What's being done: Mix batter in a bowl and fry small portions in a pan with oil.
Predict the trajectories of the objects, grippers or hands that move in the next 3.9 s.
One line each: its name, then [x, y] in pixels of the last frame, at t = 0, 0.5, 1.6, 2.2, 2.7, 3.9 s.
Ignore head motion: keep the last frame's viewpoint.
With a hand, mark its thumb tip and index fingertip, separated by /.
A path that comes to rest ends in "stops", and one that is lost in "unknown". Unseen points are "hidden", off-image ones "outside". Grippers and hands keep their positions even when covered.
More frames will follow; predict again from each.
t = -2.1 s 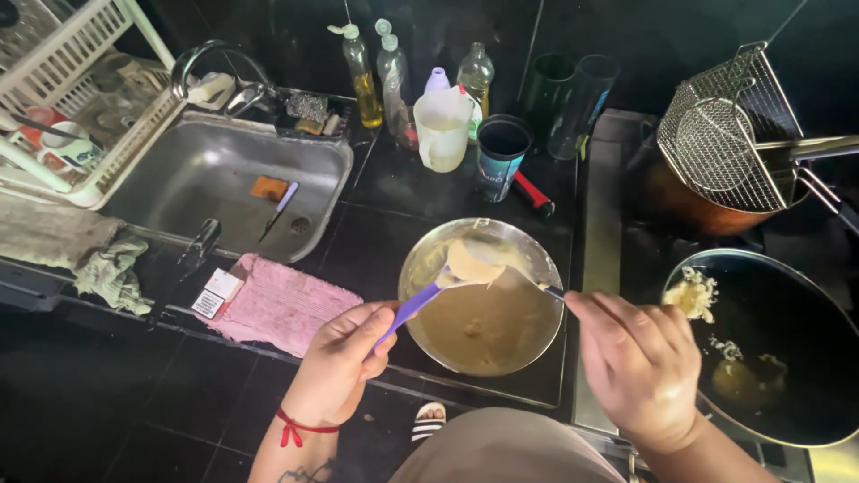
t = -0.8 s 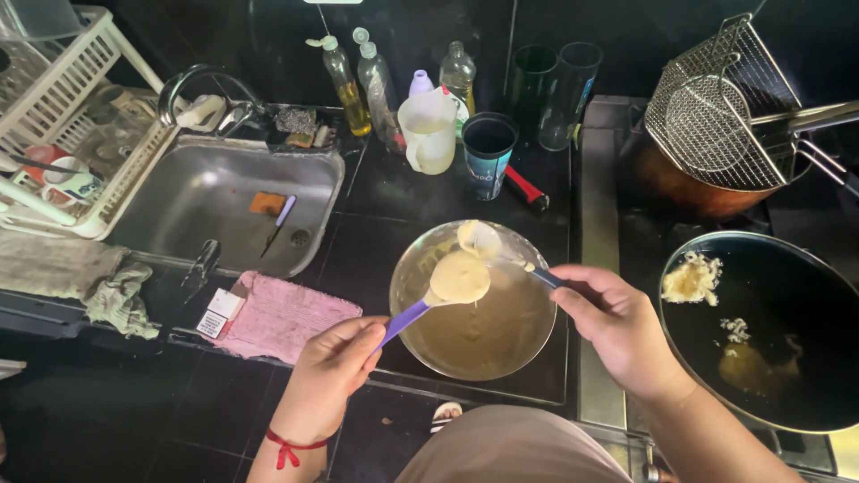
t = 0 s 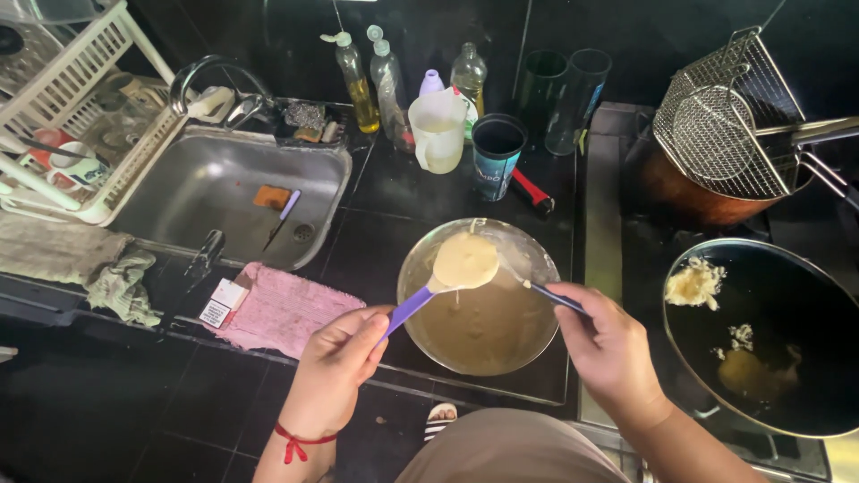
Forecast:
purple plastic spoon: [431, 290] [437, 295] [437, 284] [504, 278] [707, 260] [769, 259]
metal spoon with dark handle: [526, 283] [510, 289] [532, 276] [599, 282] outside outside
left hand: [382, 318]/[401, 314] [386, 318]/[404, 316] [395, 312]/[414, 310] [458, 295]/[468, 299] [669, 248]/[667, 248] [755, 239]/[738, 245]
right hand: [562, 312]/[552, 289] [547, 315]/[527, 296] [567, 312]/[556, 286] [641, 319]/[623, 298] outside outside

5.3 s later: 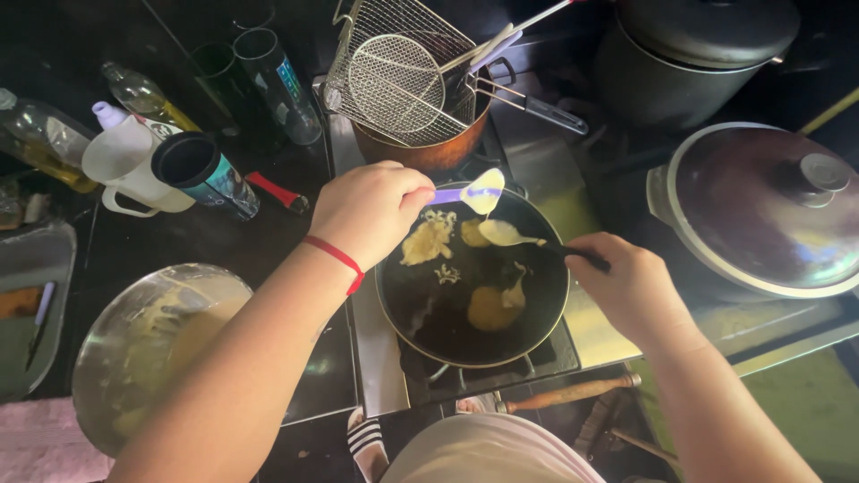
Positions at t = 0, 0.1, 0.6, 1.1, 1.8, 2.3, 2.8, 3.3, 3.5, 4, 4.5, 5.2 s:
purple plastic spoon: [454, 196] [457, 196] [418, 200] [53, 368] [203, 375] [214, 381] [226, 382] [210, 394] [158, 397] [119, 395] [102, 389] [71, 387]
metal spoon with dark handle: [540, 241] [530, 240] [523, 202] [212, 287] [240, 323] [226, 332] [204, 345] [179, 360] [168, 366] [80, 370] [203, 313] [227, 316]
left hand: [422, 191]/[424, 200] [424, 191]/[430, 197] [372, 201]/[382, 198] outside/[12, 409] [163, 391]/[178, 395] [196, 370]/[193, 393] [205, 373]/[204, 398] [182, 389]/[188, 420] [110, 420]/[151, 417] [69, 453]/[108, 429] [39, 456]/[89, 431] [19, 455]/[63, 428]
right hand: [570, 267]/[572, 250] [563, 264]/[562, 250] [560, 234]/[562, 214] [267, 297]/[246, 275] [276, 336]/[265, 317] [260, 335]/[244, 325] [278, 358]/[268, 362] [252, 365]/[258, 366] [204, 366]/[194, 366] [146, 361]/[107, 368] [242, 322]/[228, 302] [264, 325]/[260, 309]

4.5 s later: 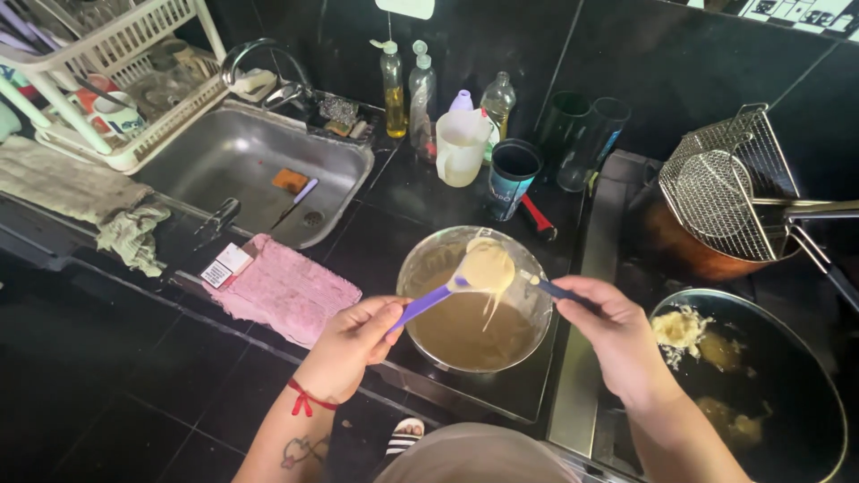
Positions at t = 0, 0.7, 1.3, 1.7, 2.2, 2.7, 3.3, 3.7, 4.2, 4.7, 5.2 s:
purple plastic spoon: [447, 288] [427, 274] [441, 281] [444, 279] [442, 274] [443, 281] [441, 275] [451, 272] [460, 270] [571, 292] [657, 338]
metal spoon with dark handle: [533, 279] [536, 291] [527, 271] [520, 279] [522, 283] [525, 279] [536, 282] [530, 278] [536, 291] [676, 326] [775, 388]
left hand: [397, 307]/[415, 310] [386, 297]/[399, 297] [397, 302]/[415, 300] [404, 301]/[420, 298] [399, 298]/[418, 294] [400, 302]/[417, 300] [403, 299]/[416, 297] [412, 298]/[427, 293] [420, 291]/[434, 290] [539, 299]/[533, 291] [624, 328]/[621, 325]
right hand: [562, 304]/[557, 283] [568, 315]/[563, 301] [559, 305]/[557, 283] [548, 311]/[541, 290] [550, 315]/[541, 294] [553, 312]/[546, 292] [566, 318]/[562, 293] [550, 323]/[549, 293] [568, 324]/[557, 305] [716, 371]/[711, 350] [822, 443]/[814, 417]

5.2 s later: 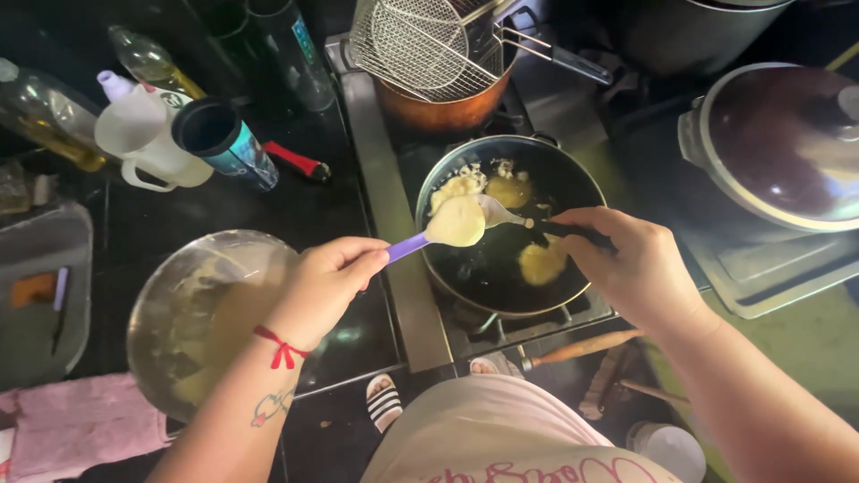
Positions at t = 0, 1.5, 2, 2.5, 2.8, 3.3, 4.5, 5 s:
purple plastic spoon: [421, 240] [450, 224] [454, 228] [445, 229] [435, 225] [417, 234] [195, 372] [222, 377]
metal spoon with dark handle: [528, 223] [514, 218] [535, 216] [560, 202] [541, 236] [531, 208] [268, 329] [276, 332]
left hand: [384, 255]/[387, 249] [418, 232]/[425, 246] [415, 239]/[428, 248] [421, 231]/[422, 245] [406, 231]/[410, 243] [376, 253]/[389, 255] [68, 297]/[101, 288] unknown
right hand: [576, 249]/[564, 229] [560, 208]/[540, 212] [597, 202]/[566, 210] [610, 224]/[597, 202] [585, 248]/[576, 243] [583, 227]/[569, 214] [302, 349]/[293, 343] [294, 353]/[285, 354]

